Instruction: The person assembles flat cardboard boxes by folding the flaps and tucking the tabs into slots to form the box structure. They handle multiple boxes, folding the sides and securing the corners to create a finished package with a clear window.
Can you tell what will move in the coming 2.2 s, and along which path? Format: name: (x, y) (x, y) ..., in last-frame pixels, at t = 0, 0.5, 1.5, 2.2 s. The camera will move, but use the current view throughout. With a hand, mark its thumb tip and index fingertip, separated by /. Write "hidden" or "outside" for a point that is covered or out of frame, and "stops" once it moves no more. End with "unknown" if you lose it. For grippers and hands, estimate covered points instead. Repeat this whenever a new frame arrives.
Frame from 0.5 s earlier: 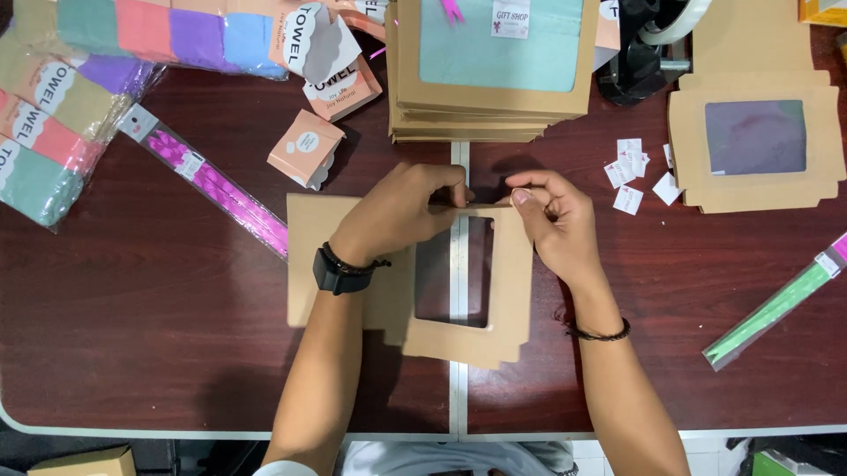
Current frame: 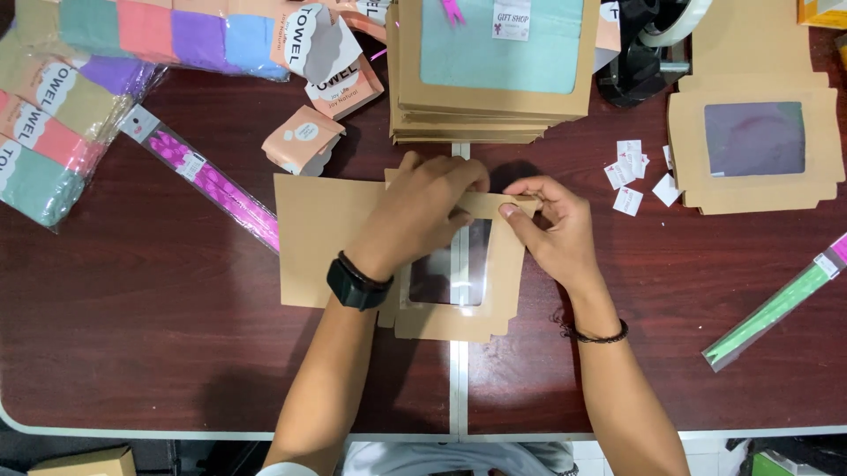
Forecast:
left hand: (463, 218)/(480, 190) (484, 209)/(489, 199) (476, 209)/(475, 215) (498, 206)/(494, 214)
right hand: (507, 207)/(509, 186) (508, 201)/(521, 174) (510, 203)/(525, 177) (508, 204)/(532, 176)

